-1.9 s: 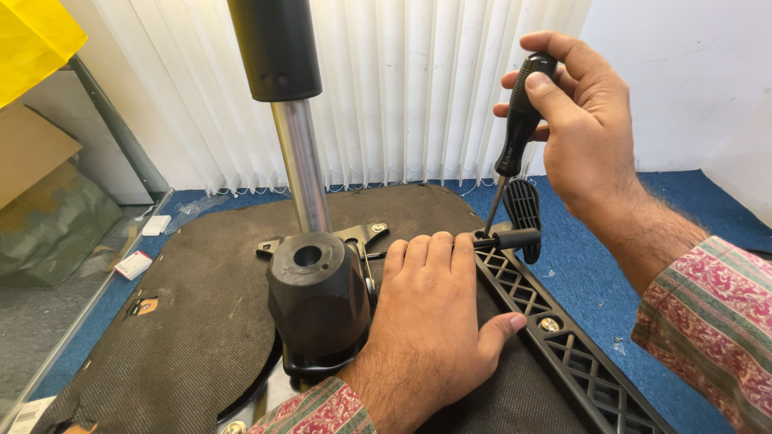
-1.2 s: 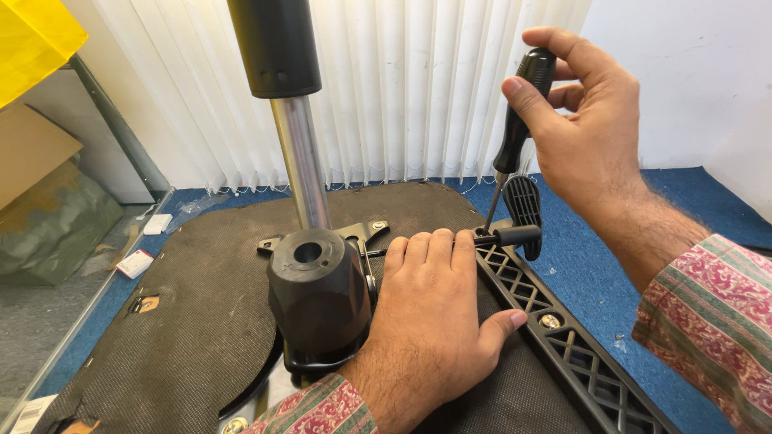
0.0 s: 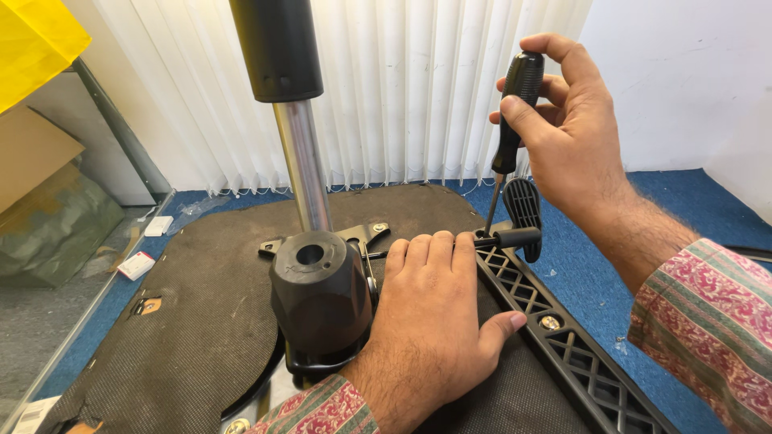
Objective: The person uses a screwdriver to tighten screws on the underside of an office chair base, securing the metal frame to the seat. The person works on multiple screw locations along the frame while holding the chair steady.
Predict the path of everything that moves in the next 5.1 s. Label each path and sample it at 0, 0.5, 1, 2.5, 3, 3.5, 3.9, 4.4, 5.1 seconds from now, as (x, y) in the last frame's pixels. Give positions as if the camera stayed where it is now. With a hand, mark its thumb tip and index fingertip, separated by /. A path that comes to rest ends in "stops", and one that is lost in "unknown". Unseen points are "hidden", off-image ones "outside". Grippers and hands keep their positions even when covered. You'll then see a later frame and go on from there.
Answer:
right hand: (506, 97)/(521, 39) (494, 103)/(513, 54) (504, 90)/(513, 56) (514, 73)/(503, 57) (519, 80)/(506, 55) (517, 85)/(513, 55) (524, 82)/(519, 54) (519, 78)/(518, 57) (524, 75)/(515, 54)

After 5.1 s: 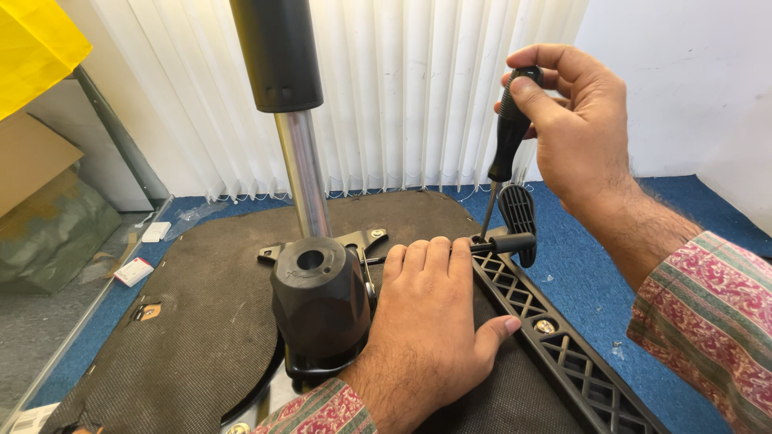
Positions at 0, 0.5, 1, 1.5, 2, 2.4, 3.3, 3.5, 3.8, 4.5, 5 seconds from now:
black-handled screwdriver: (509, 140) (512, 140) (502, 141) (504, 138) (505, 137) (545, 92) (545, 257) (548, 265) (563, 295) (547, 279) (584, 297)
black plastic lattice armrest: (567, 354) (567, 354) (567, 354) (567, 354) (567, 354) (567, 354) (567, 354) (567, 354) (567, 354) (598, 349) (593, 343)
left hand: (513, 324)/(455, 241) (512, 327)/(454, 244) (512, 323)/(454, 242) (511, 322)/(454, 242) (511, 324)/(454, 242) (513, 325)/(455, 242) (509, 337)/(462, 241) (517, 345)/(486, 275) (528, 373)/(505, 322) (532, 377)/(504, 313) (510, 315)/(480, 286)
right hand: (520, 83)/(510, 63) (509, 83)/(517, 67) (498, 95)/(504, 70) (512, 82)/(519, 41) (512, 90)/(516, 58) (528, 84)/(536, 63) (514, 295)/(538, 300) (528, 308)/(539, 306) (540, 339)/(558, 344) (550, 330)/(567, 329) (550, 325)/(568, 341)

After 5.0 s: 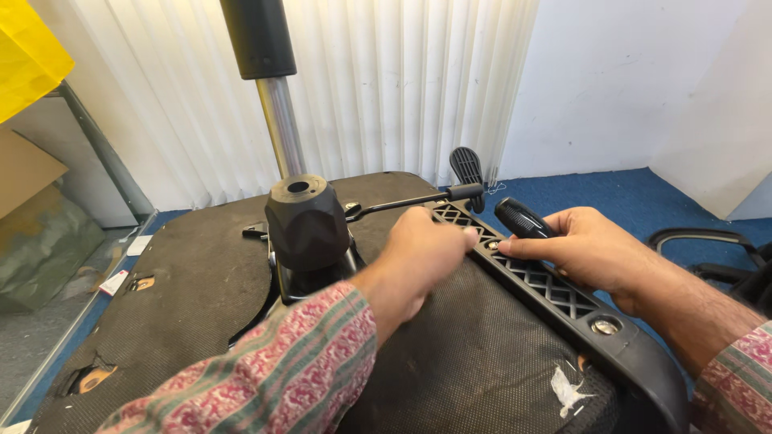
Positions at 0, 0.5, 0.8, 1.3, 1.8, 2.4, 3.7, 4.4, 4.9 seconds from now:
black-handled screwdriver: (525, 222) (531, 223) (519, 222) (480, 218) (479, 216) (480, 219) (482, 214) (483, 213) (492, 207)
black plastic lattice armrest: (552, 289) (559, 293) (562, 293) (560, 297) (558, 291) (555, 292) (560, 292) (560, 292) (569, 282)
left hand: (469, 236)/(447, 227) (451, 226)/(449, 235) (452, 224)/(448, 224) (452, 231)/(454, 224) (453, 227)/(456, 223) (460, 222)/(444, 221) (454, 195)/(433, 201) (453, 197)/(441, 194) (458, 184)/(435, 192)
right hand: (501, 245)/(518, 260) (504, 253)/(506, 254) (488, 253)/(512, 264) (471, 256)/(523, 248) (472, 249)/(513, 250) (469, 251)/(504, 254) (475, 253)/(506, 252) (475, 252)/(500, 251) (478, 246)/(506, 249)

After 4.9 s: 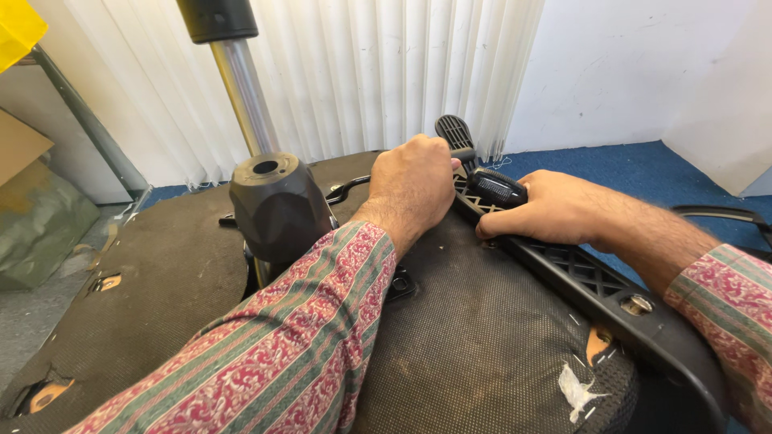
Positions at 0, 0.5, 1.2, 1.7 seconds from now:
black-handled screwdriver: (498, 189) (503, 182) (490, 169) (471, 160)
black plastic lattice armrest: (579, 268) (581, 263) (566, 240) (544, 223)
left hand: (459, 163)/(433, 173) (452, 158)/(428, 163) (444, 157)/(422, 162) (427, 150)/(406, 156)
right hand: (482, 234)/(513, 236) (483, 226)/(510, 233) (470, 212)/(485, 222) (455, 201)/(469, 208)

